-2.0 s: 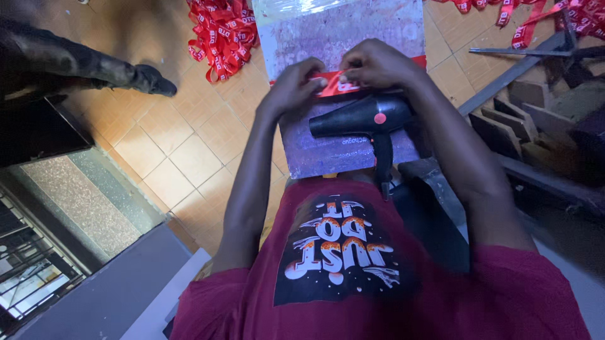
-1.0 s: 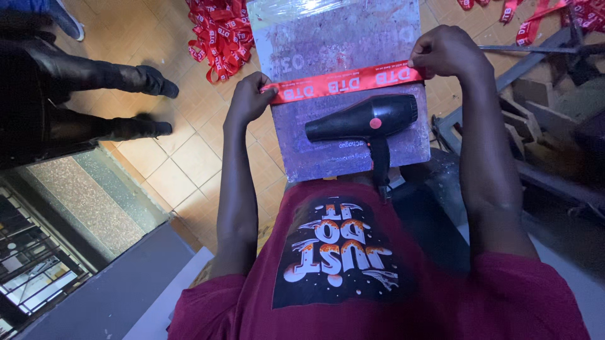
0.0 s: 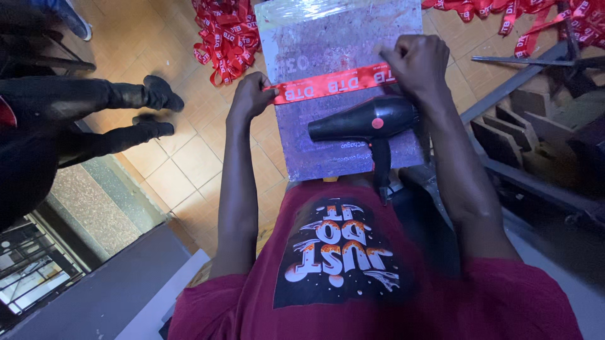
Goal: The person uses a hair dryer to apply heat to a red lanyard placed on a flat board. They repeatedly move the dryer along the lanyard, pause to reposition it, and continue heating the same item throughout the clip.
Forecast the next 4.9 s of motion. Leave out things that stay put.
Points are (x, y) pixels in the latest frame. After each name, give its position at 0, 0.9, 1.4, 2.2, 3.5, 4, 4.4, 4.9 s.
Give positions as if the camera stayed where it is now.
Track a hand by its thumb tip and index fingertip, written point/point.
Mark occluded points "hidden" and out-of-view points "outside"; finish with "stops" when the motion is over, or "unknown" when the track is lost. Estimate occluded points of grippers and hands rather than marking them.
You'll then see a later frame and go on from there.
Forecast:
black hair dryer: (370, 122) (372, 121) (370, 115) (353, 90) (324, 96) (315, 94) (331, 84) (335, 92)
red DTB lanyard: (336, 83) (349, 79) (347, 79) (287, 90) (374, 73) (364, 74) (377, 71) (381, 71)
purple flat board: (343, 69) (345, 89) (344, 91) (341, 78) (339, 71) (344, 71) stops
right hand: (378, 45)/(401, 63) (374, 149)/(392, 144) (364, 147)/(380, 149) (332, 125)/(348, 106) (324, 126)/(338, 117) (321, 122)/(336, 109) (327, 112)/(351, 101) (334, 120)/(352, 111)

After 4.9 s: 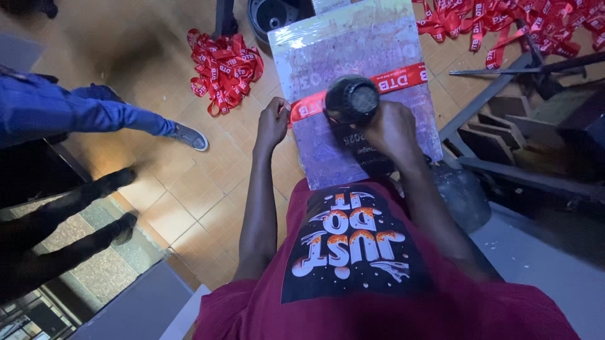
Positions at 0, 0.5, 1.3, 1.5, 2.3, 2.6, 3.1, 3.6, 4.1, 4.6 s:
black hair dryer: (352, 102) (354, 92) (385, 85) (384, 83) (394, 83) (371, 90) (388, 89) (377, 89) (391, 77) (399, 84)
red DTB lanyard: (386, 83) (318, 103) (342, 95) (341, 94) (350, 93) (335, 97) (347, 95) (339, 97) (348, 95) (338, 98)
left hand: (288, 107)/(289, 108) (291, 110)/(288, 107) (303, 107)/(297, 97) (318, 102)/(310, 90) (324, 96)/(317, 88) stops
right hand: (354, 126)/(369, 118) (359, 118)/(370, 109) (384, 111)/(400, 105) (386, 107)/(401, 101) (398, 108)/(411, 103) (377, 115)/(391, 105) (404, 112)/(410, 110) (385, 116)/(399, 106) (390, 105)/(406, 96) (386, 114)/(409, 98)

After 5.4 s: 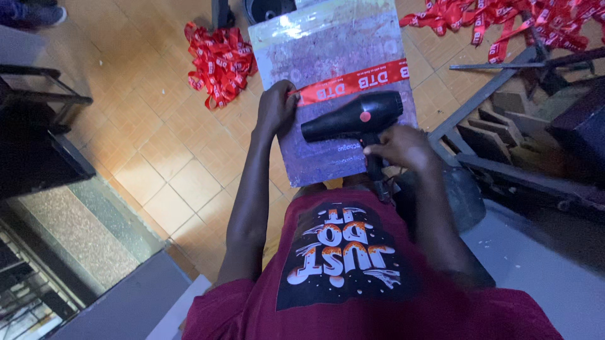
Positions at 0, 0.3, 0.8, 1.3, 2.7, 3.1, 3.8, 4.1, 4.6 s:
red DTB lanyard: (348, 84) (330, 91) (316, 104) (333, 92) (334, 88) (331, 88) (329, 88) (325, 89) (322, 92)
left hand: (298, 94)/(294, 92) (291, 100)/(289, 99) (301, 103)/(300, 84) (300, 93)/(300, 98) (268, 97)/(266, 102) (267, 100)/(265, 105) (266, 101)/(263, 105) (260, 101)/(258, 105) (257, 101)/(256, 102)
right hand: (368, 151)/(386, 154) (357, 74)/(356, 63) (325, 96)/(327, 98) (347, 75)/(365, 79) (402, 60)/(395, 63) (394, 58)/(391, 63) (391, 53)/(390, 53) (389, 58)/(385, 60) (388, 67)/(385, 69)

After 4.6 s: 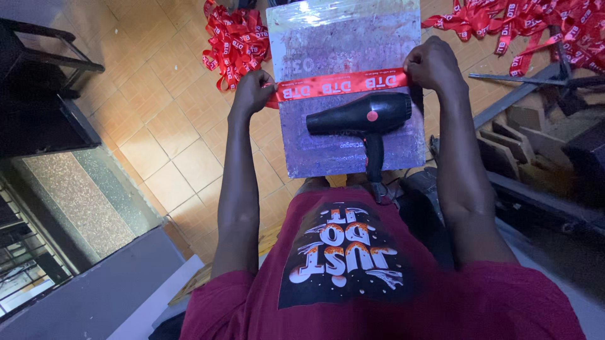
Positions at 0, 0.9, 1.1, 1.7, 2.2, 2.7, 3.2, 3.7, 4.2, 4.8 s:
right hand: (411, 65)/(408, 68) (419, 65)/(420, 72) (418, 63)/(419, 68) (410, 69)/(413, 71) (406, 69)/(408, 67) stops

